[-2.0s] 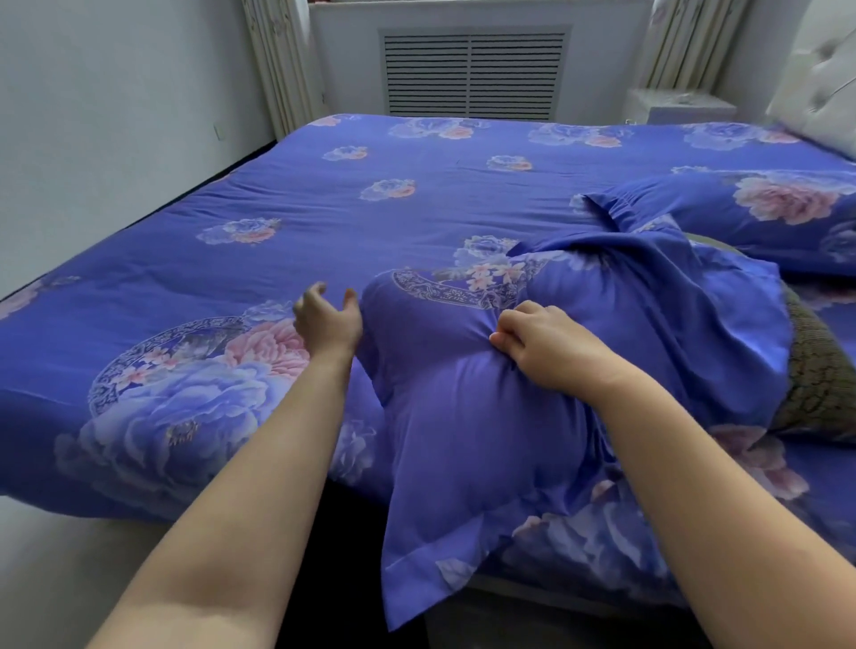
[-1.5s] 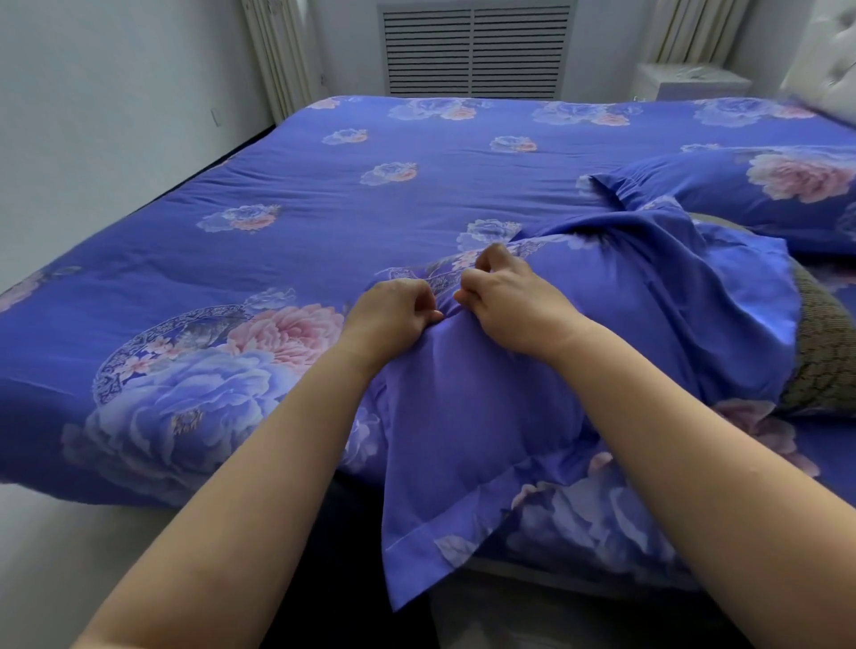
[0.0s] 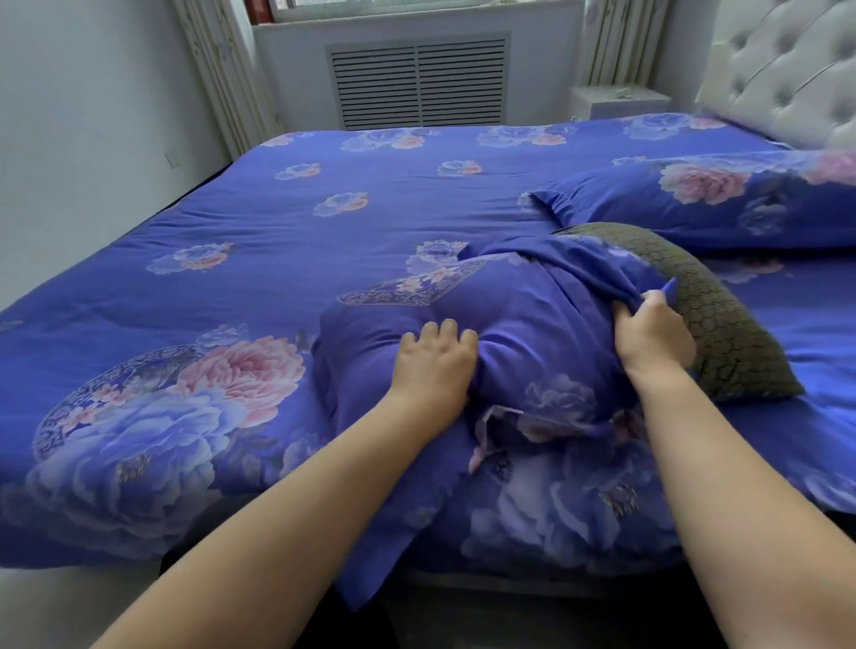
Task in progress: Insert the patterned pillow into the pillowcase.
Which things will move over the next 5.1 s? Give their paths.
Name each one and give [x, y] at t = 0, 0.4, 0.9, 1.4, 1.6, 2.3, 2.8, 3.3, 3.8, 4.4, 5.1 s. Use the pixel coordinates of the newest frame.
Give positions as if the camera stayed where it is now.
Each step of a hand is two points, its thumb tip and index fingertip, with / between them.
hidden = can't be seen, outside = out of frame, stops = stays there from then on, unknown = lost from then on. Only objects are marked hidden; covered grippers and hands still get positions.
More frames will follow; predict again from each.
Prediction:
purple floral pillowcase: [502, 341] [470, 288] [461, 315] [497, 266] [494, 259] [498, 289] [497, 303] [465, 273] [461, 265] [479, 301] [484, 296]
dark patterned pillow: [709, 321] [618, 406] [643, 305] [607, 368] [609, 353] [599, 387] [607, 390] [502, 378] [500, 371] [642, 432] [484, 405]
left hand: [455, 380]/[462, 333] [328, 254]/[341, 249] [401, 317]/[402, 339] [440, 248]/[436, 231] [521, 328]/[504, 285] [518, 331]/[506, 364] [482, 376]/[482, 400] [354, 337]/[349, 326] [450, 320]/[463, 320] [538, 456]/[498, 435] [506, 511]/[498, 510]
right hand: [620, 299]/[645, 305] [656, 310]/[668, 316] [630, 329]/[640, 349] [526, 368]/[524, 381] [485, 350]/[495, 356] [608, 291]/[595, 296] [614, 304]/[660, 319] [542, 333]/[559, 344] [538, 326]/[553, 261] [585, 461]/[579, 451] [596, 449]/[575, 438]

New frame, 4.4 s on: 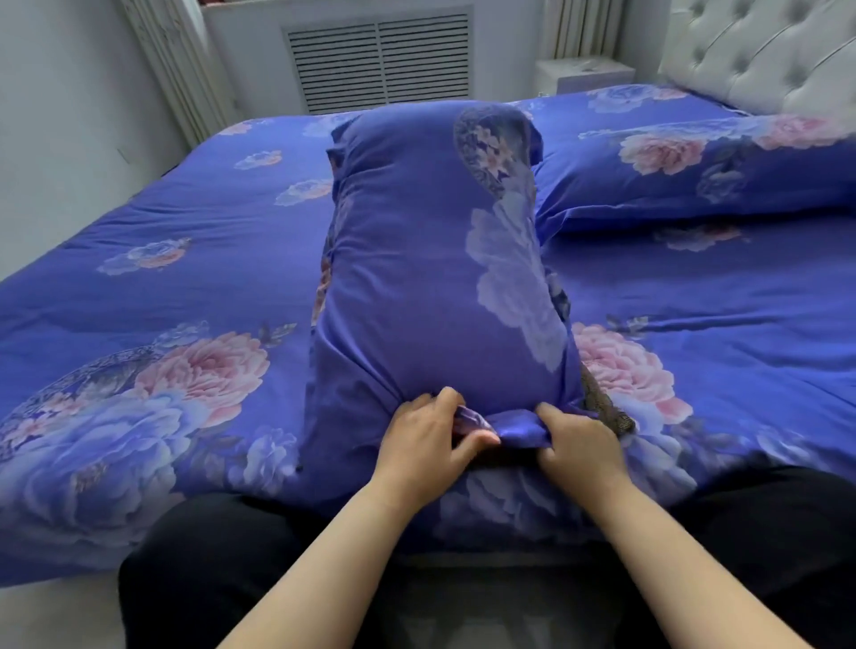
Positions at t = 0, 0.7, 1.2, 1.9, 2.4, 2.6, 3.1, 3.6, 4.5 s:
purple floral pillowcase: [435, 281] [439, 276] [580, 271] [394, 237] [395, 252] [400, 282] [401, 283] [392, 291] [354, 292]
dark patterned pillow: [599, 401] [446, 387] [357, 378] hidden hidden hidden hidden hidden hidden
left hand: [497, 432]/[460, 415] [472, 489]/[463, 488] [557, 519]/[532, 500] [500, 464]/[471, 459] [436, 406]/[442, 385] [405, 392]/[415, 384] [423, 394]/[414, 400] [336, 348]/[326, 354] [264, 458]/[271, 446]
right hand: [547, 434]/[542, 425] [554, 421]/[536, 412] [579, 443]/[585, 451] [521, 390]/[521, 414] [517, 379]/[501, 366] [539, 395]/[521, 388] [598, 402]/[580, 397] [471, 349]/[465, 323] [336, 331]/[371, 266]

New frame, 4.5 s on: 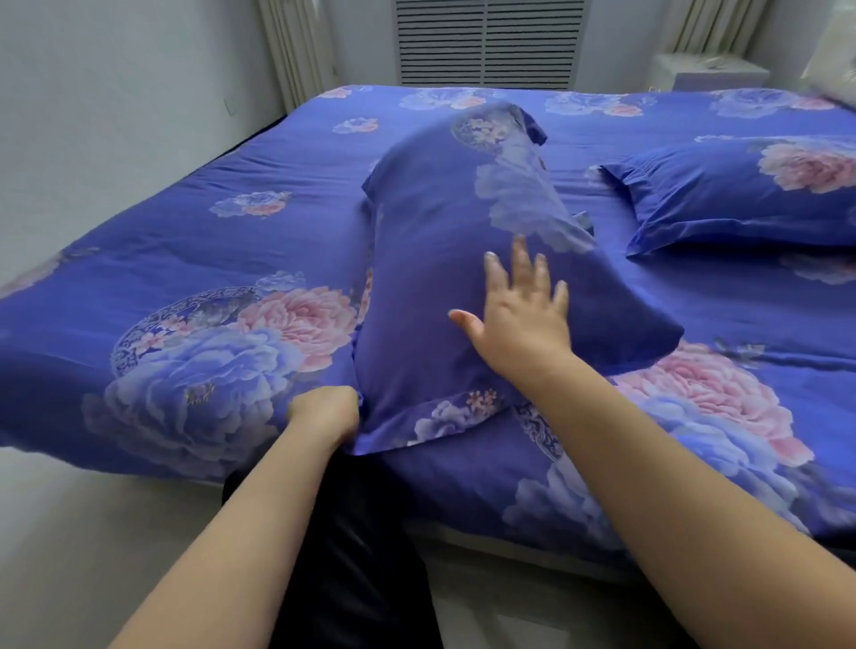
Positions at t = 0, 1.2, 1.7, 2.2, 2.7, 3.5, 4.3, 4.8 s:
purple floral pillowcase: [468, 268] [488, 261] [619, 220] [593, 181] [469, 189] [509, 211] [492, 223] [503, 250]
dark patterned pillow: hidden hidden hidden [586, 270] [466, 284] [540, 320] [518, 360] [528, 364]
left hand: [353, 411]/[356, 402] [439, 365]/[366, 332] [550, 362]/[573, 351] [543, 282]/[541, 249] [410, 323]/[380, 293] [459, 335]/[454, 307] [495, 293]/[484, 302] [434, 325]/[454, 313]
right hand: [452, 302]/[496, 243] [560, 318]/[563, 338] [638, 261]/[637, 254] [494, 312]/[487, 290] [524, 330]/[554, 363] [622, 307]/[635, 262] [541, 285]/[561, 256] [651, 308]/[640, 301]

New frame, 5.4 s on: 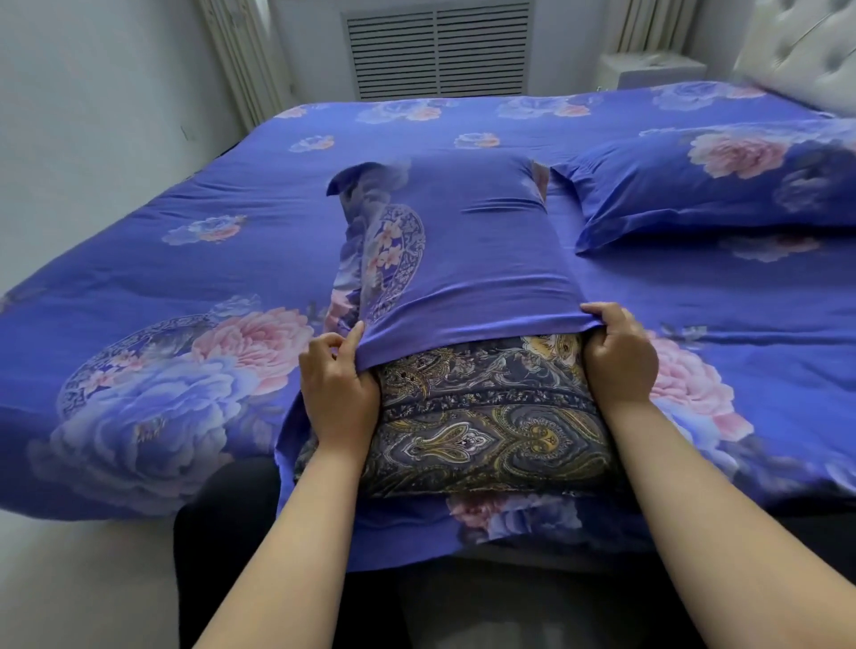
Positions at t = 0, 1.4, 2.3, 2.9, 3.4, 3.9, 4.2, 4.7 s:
purple floral pillowcase: [452, 268] [451, 257] [406, 256] [396, 255] [394, 241] [394, 217] [395, 213] [399, 196]
dark patterned pillow: [481, 388] [477, 363] [448, 350] [464, 336] [425, 334] [427, 306] [431, 301] [437, 282]
left hand: [350, 363]/[357, 328] [361, 335]/[371, 318] [343, 349]/[341, 355] [324, 370]/[324, 367] [390, 420]/[367, 411] [397, 387]/[370, 365] [391, 378]/[373, 350] [413, 377]/[407, 363]
right hand: [601, 324]/[586, 310] [577, 292]/[582, 312] [508, 281]/[495, 248] [423, 436]/[418, 363] [392, 318]/[411, 311] [388, 293]/[407, 282] [393, 283]/[412, 274] [412, 259]/[437, 255]

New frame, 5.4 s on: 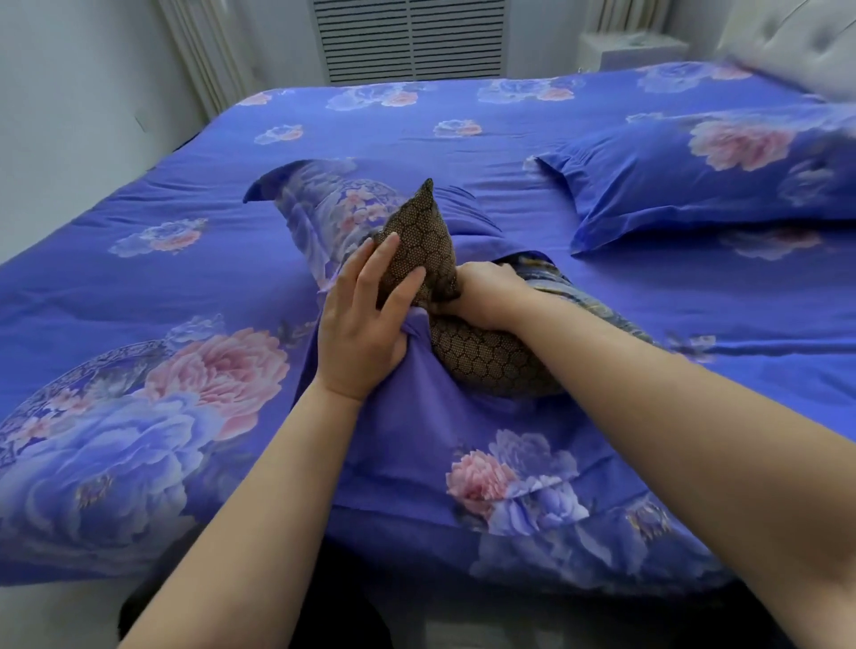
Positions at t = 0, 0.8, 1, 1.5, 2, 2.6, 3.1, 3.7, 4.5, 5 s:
purple floral pillowcase: [368, 214] [407, 263] [400, 278] [400, 261] [388, 259] [347, 231] [348, 231] [385, 274] [403, 281] [439, 336]
dark patterned pillow: [468, 328] [540, 340] [535, 348] [498, 362] [471, 324] [433, 296] [429, 303] [436, 309] [462, 314] [482, 302]
left hand: [395, 292]/[416, 267] [399, 345]/[417, 342] [390, 390]/[378, 389] [392, 415]/[417, 381] [496, 405]/[476, 319] [414, 274]/[388, 264] [416, 282]/[391, 244] [430, 373]/[439, 348] [411, 363]/[390, 359] [395, 311]/[410, 294]
right hand: [423, 304]/[438, 292] [444, 362]/[415, 348] [423, 388]/[404, 357] [570, 341]/[602, 339] [571, 331]/[572, 347] [484, 361]/[477, 343] [502, 370]/[487, 348] [485, 332]/[436, 303] [515, 359]/[490, 344] [526, 360]/[537, 334]

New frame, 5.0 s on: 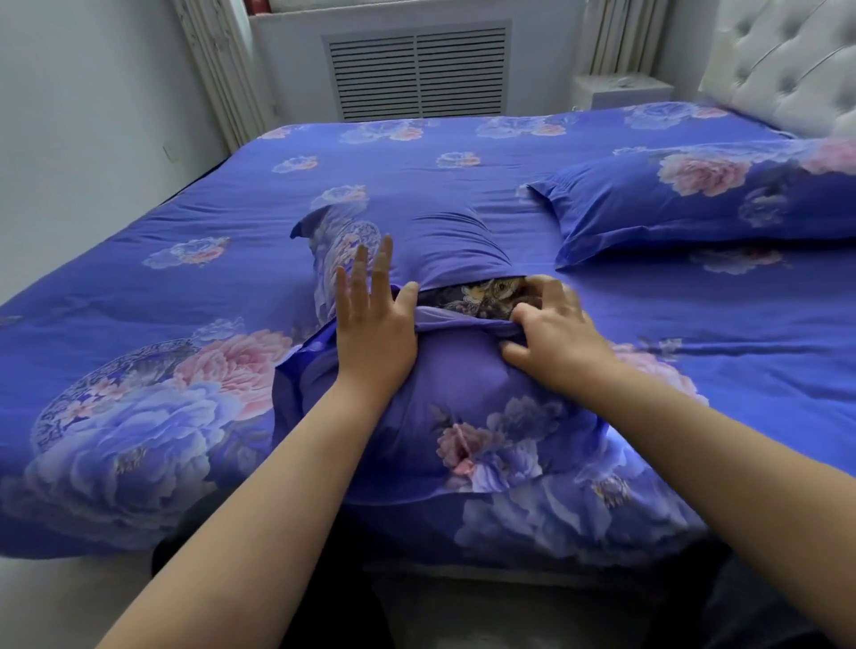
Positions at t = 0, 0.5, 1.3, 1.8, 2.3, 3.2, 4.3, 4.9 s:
purple floral pillowcase: [428, 321] [424, 317] [425, 338] [451, 350] [455, 346] [457, 349] [418, 318] [428, 329]
dark patterned pillow: [465, 297] [454, 300] [435, 306] [453, 312] [460, 310] [466, 309] hidden [481, 314]
left hand: [394, 303]/[406, 290] [389, 306]/[387, 321] [496, 401]/[484, 365] [559, 415]/[541, 395] [545, 394]/[546, 403] [520, 373]/[517, 385] [477, 323]/[470, 337] [491, 350]/[481, 359]
right hand: [502, 345]/[512, 326] [460, 299]/[495, 314] [558, 391]/[541, 393] [609, 434]/[614, 448] [586, 421]/[587, 445] [577, 405]/[577, 409] [500, 400]/[493, 344] [513, 399]/[503, 377]

